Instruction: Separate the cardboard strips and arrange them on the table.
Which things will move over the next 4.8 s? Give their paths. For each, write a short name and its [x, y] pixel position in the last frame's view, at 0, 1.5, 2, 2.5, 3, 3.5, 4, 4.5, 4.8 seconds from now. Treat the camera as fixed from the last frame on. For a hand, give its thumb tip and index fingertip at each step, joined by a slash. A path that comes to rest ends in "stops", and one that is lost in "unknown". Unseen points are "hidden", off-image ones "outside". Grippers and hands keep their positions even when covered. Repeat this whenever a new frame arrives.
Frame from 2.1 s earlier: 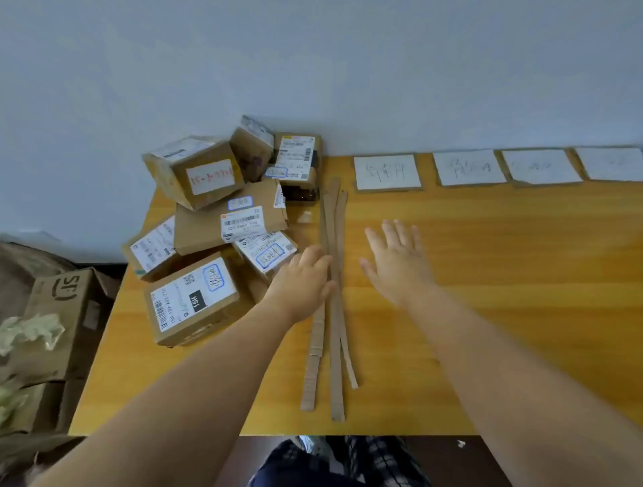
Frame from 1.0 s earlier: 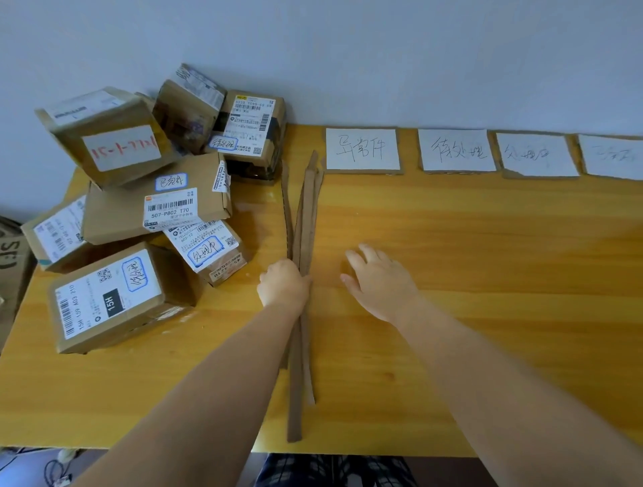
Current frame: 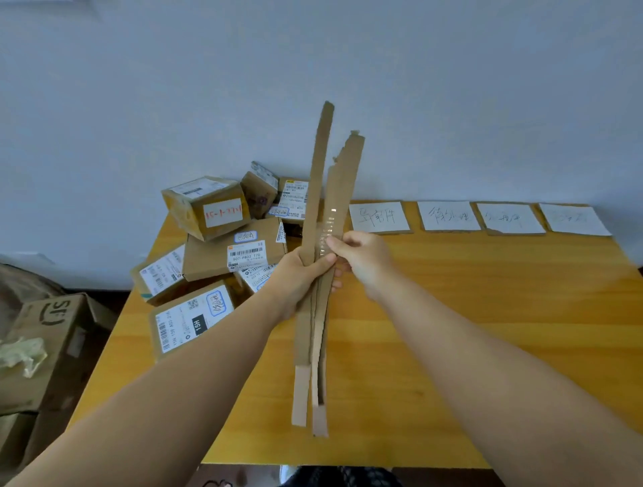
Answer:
narrow cardboard strip: [323, 286] [349, 327] [347, 319] [337, 320] [337, 313] stops
straight cardboard strip: [308, 256] [301, 274] [304, 275] [297, 279] [291, 274] [325, 209] [460, 201] [483, 246] [463, 278]
cardboard strip with bent tip: hidden [294, 285] [297, 286] [292, 288] [287, 275] [309, 229] [414, 253] [408, 268] [403, 282]
wide cardboard strip with torn tip: [327, 266] [302, 291] [304, 291] [298, 293] [293, 284] [316, 234] [427, 238] [413, 263] [406, 282]
left hand: [337, 256]/[340, 258] [302, 269]/[309, 265] [304, 265]/[308, 261] [299, 268]/[301, 265] [296, 252]/[299, 253] [328, 220]/[328, 219] [423, 215]/[429, 225] [417, 238]/[407, 239] [409, 258]/[399, 254]
right hand: [328, 239]/[334, 253] [350, 299]/[347, 297] [346, 292]/[354, 281] [333, 329]/[331, 287] [328, 283]/[335, 255] [342, 204]/[343, 214] [441, 210]/[441, 212] [473, 241]/[468, 239] [457, 273]/[455, 272]

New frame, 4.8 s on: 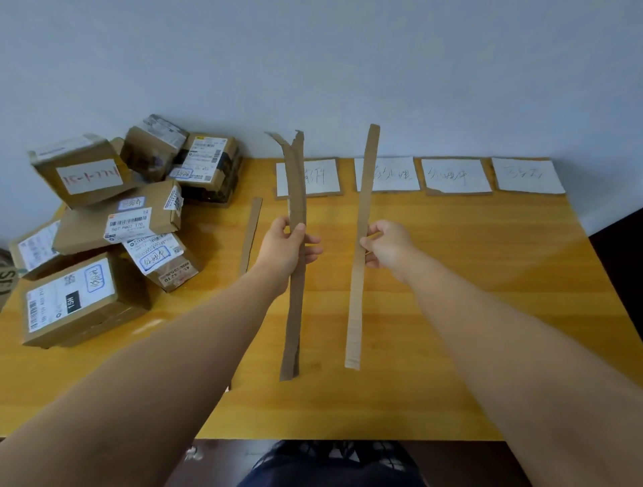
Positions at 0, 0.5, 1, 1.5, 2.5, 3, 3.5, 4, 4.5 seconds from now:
straight cardboard strip: [361, 246] [354, 289] [354, 287] stops
cardboard strip with bent tip: [297, 251] [293, 271] [297, 276] [295, 274] [319, 218] [394, 218] [478, 249] [441, 275] [434, 297]
wide cardboard strip with torn tip: [298, 251] [293, 266] [296, 268] [294, 268] [313, 203] [387, 210] [430, 234] [402, 247] [395, 261]
left hand: [301, 224]/[298, 219] [297, 238]/[299, 236] [301, 238]/[304, 237] [299, 238]/[301, 235] [330, 165]/[324, 169] [391, 188]/[402, 193] [431, 216]/[435, 223] [403, 225]/[404, 230] [396, 236]/[401, 242]
right hand: [364, 240]/[362, 238] [355, 278]/[354, 276] [357, 274]/[361, 269] [354, 274]/[358, 267] [326, 183]/[333, 180] [399, 201]/[401, 194] [486, 226]/[484, 225] [452, 247]/[451, 247] [442, 259]/[458, 239]

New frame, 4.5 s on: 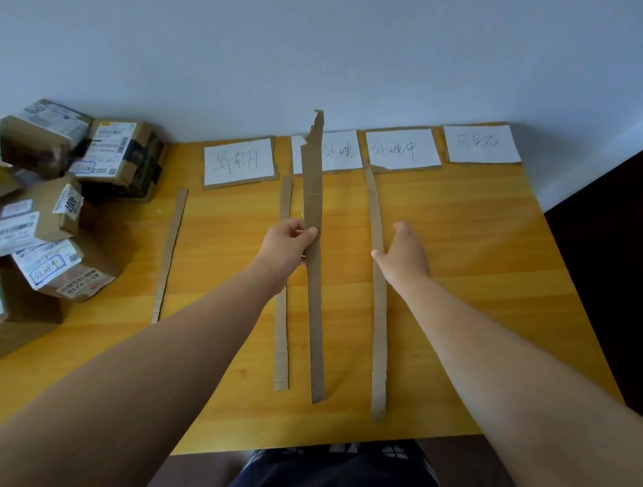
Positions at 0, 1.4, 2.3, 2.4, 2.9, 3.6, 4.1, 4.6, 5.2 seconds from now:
wide cardboard strip with torn tip: [313, 257] [295, 218] [311, 211] [317, 207] [454, 228] [499, 267] [479, 299] [474, 293] [470, 287]
left hand: [314, 228]/[318, 235] [296, 192]/[297, 197] [314, 185]/[307, 186] [320, 183]/[313, 183] [448, 214]/[452, 218] [420, 261]/[391, 231] [405, 300]/[378, 247] [401, 287]/[371, 244] [389, 297]/[378, 237]
right hand: [376, 248]/[395, 224] [320, 194]/[336, 170] [347, 171]/[353, 164] [353, 167]/[354, 168] [451, 216]/[451, 209] [493, 239]/[488, 236] [467, 266]/[471, 242] [456, 269]/[456, 237] [460, 269]/[454, 231]

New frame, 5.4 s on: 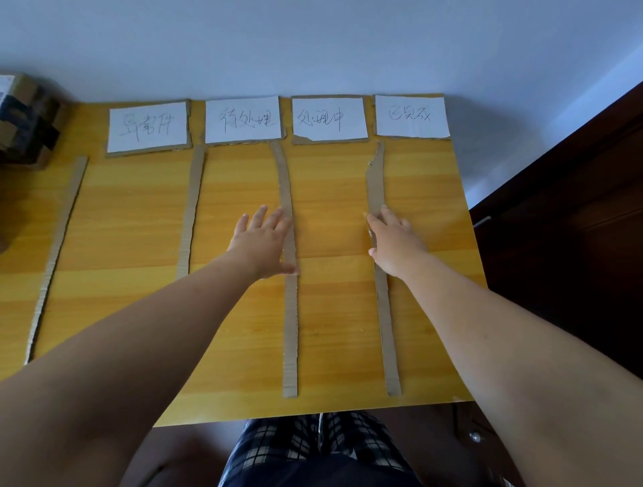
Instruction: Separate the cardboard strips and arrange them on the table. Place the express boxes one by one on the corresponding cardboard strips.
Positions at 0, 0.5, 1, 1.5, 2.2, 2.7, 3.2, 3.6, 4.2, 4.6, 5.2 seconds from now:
taped box with red-numbered label: hidden outside outside outside outside outside outside outside [10, 92] [213, 164] [334, 159]
left hand: [301, 267]/[289, 209] [188, 194]/[173, 151] outside outside outside outside outside outside outside [102, 221]/[137, 166] [282, 169]/[288, 154]
right hand: [376, 246]/[370, 208] [301, 186]/[304, 170] [5, 190]/[29, 172] outside outside outside outside outside outside/[18, 156] [194, 227]/[219, 228] [334, 154]/[356, 152]

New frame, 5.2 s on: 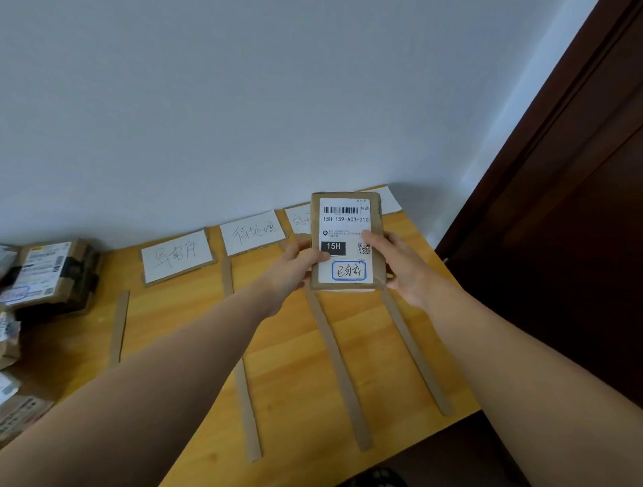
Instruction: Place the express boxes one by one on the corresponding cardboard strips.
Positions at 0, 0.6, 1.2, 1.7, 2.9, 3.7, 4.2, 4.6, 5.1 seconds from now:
taped box with red-numbered label: [347, 241] [406, 253] [414, 240] stops
flat brown mailer box: [8, 339] [8, 339] [8, 339] [8, 339] [8, 339] [8, 339] outside outside [40, 270]
left hand: [329, 253]/[322, 244] [379, 233]/[365, 231] [396, 245]/[389, 244] [393, 246]/[388, 244] [145, 294]/[137, 287] outside outside outside outside
right hand: [359, 236]/[365, 233] [427, 242]/[422, 239] [429, 228]/[431, 221] [424, 229]/[430, 226] [230, 277]/[229, 269] [54, 324]/[58, 317] outside/[22, 342] outside [38, 285]/[61, 275]

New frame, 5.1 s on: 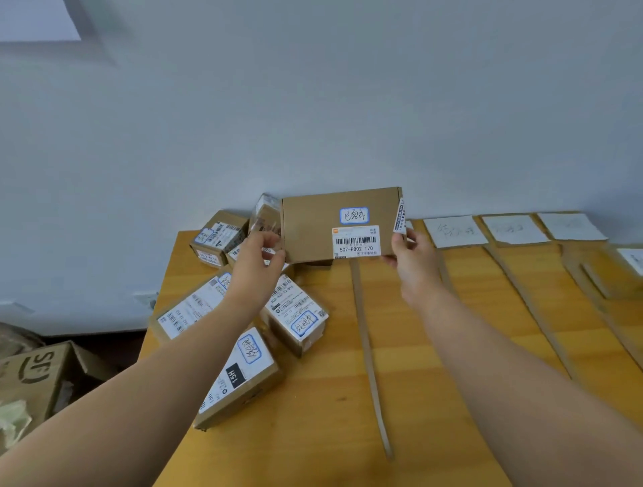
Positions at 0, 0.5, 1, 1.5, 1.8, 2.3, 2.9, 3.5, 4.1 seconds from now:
flat brown mailer box: [343, 225] [344, 209] [422, 219] outside outside outside outside outside outside
left hand: [281, 246]/[278, 235] [291, 195]/[282, 196] [348, 201]/[353, 210] [524, 246]/[510, 246] [594, 275]/[580, 276] [622, 293]/[611, 297] outside outside/[634, 293] outside
right hand: [397, 234]/[397, 231] [408, 220]/[400, 219] [485, 211]/[466, 226] outside outside outside outside outside outside

